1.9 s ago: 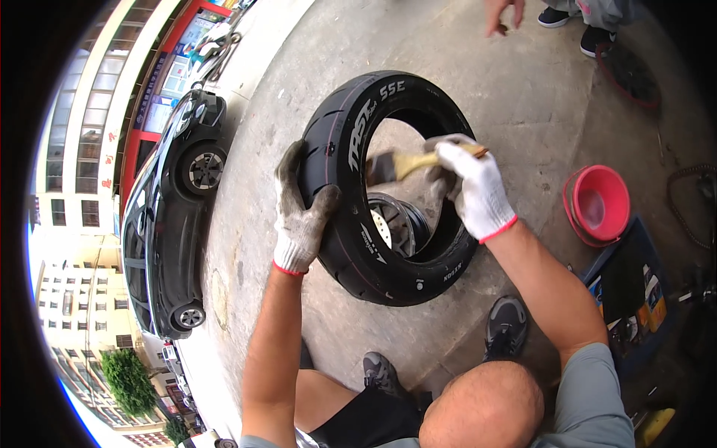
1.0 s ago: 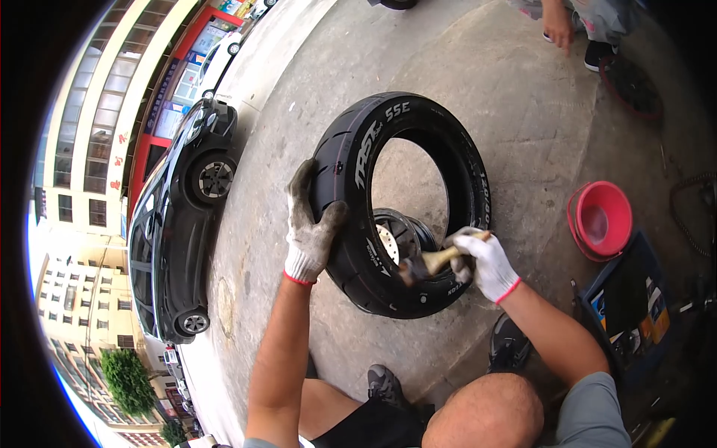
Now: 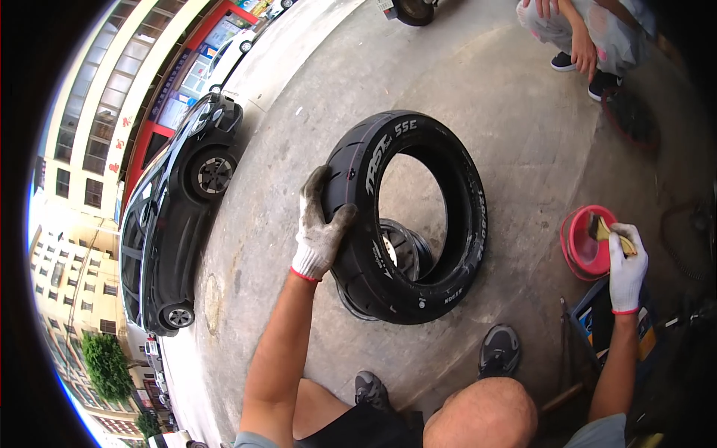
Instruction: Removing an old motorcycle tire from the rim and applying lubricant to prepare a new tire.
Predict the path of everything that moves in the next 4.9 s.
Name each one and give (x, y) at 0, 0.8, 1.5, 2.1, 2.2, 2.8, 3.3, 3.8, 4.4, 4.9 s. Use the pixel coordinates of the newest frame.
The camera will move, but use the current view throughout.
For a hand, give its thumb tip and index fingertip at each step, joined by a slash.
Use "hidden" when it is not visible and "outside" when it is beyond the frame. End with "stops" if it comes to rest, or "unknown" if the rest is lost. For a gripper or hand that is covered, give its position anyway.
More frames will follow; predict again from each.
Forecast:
new black tire with white lettering and yellow label: (407, 215) (406, 214) (406, 209) (389, 226) (379, 244) (424, 237) (445, 223) (435, 220) (438, 217) (454, 201)
wooden-handled brush: (607, 233) (598, 236) (591, 239) (591, 239) hidden hidden hidden hidden hidden hidden
right hand: (616, 235)/(615, 232) (582, 247)/(584, 233) (458, 291)/(455, 283) (421, 211)/(411, 195) (392, 209)/(377, 188) (418, 120)/(409, 105) (456, 123)/(449, 85) (446, 132)/(450, 90) (455, 120)/(448, 88) (480, 95)/(469, 70)

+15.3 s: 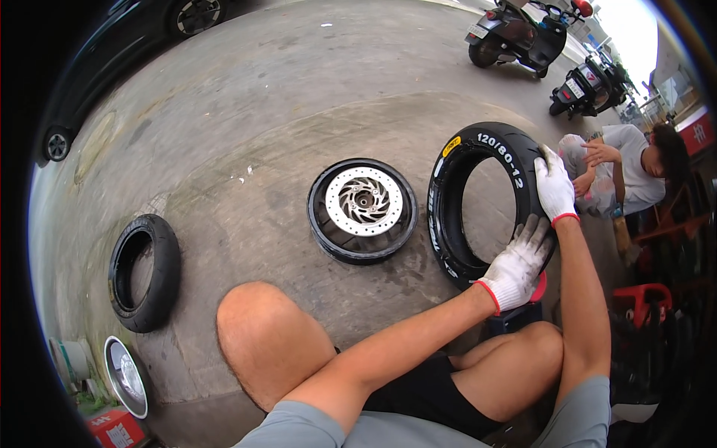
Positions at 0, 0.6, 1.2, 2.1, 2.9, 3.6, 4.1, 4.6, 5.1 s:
left hand: (538, 278)/(549, 234) (536, 276)/(549, 233) (536, 277)/(548, 234) (538, 277)/(549, 234) (535, 279)/(547, 237) (535, 277)/(547, 236) (536, 277)/(549, 238) (425, 242)/(421, 216) (398, 233)/(394, 203)

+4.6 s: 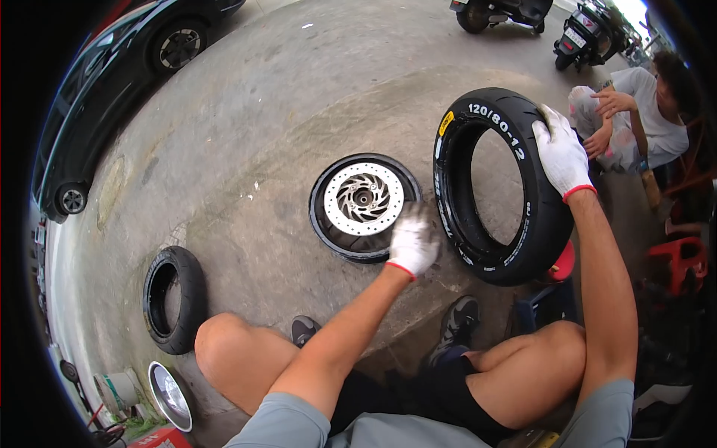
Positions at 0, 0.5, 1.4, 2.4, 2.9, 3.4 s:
new black tire with white lettering and yellow label: (502, 186) (509, 186) (503, 188) (380, 200) (366, 211) (364, 216)
left hand: (434, 232)/(424, 205) (408, 225)/(399, 195) (456, 249)/(475, 249) (275, 255)/(294, 238) (267, 236)/(287, 230) (265, 217)/(268, 229)
right hand: (540, 123)/(545, 108) (538, 125)/(546, 108) (529, 151)/(555, 113) (491, 206)/(492, 178) (452, 215)/(456, 201) (442, 238)/(452, 227)

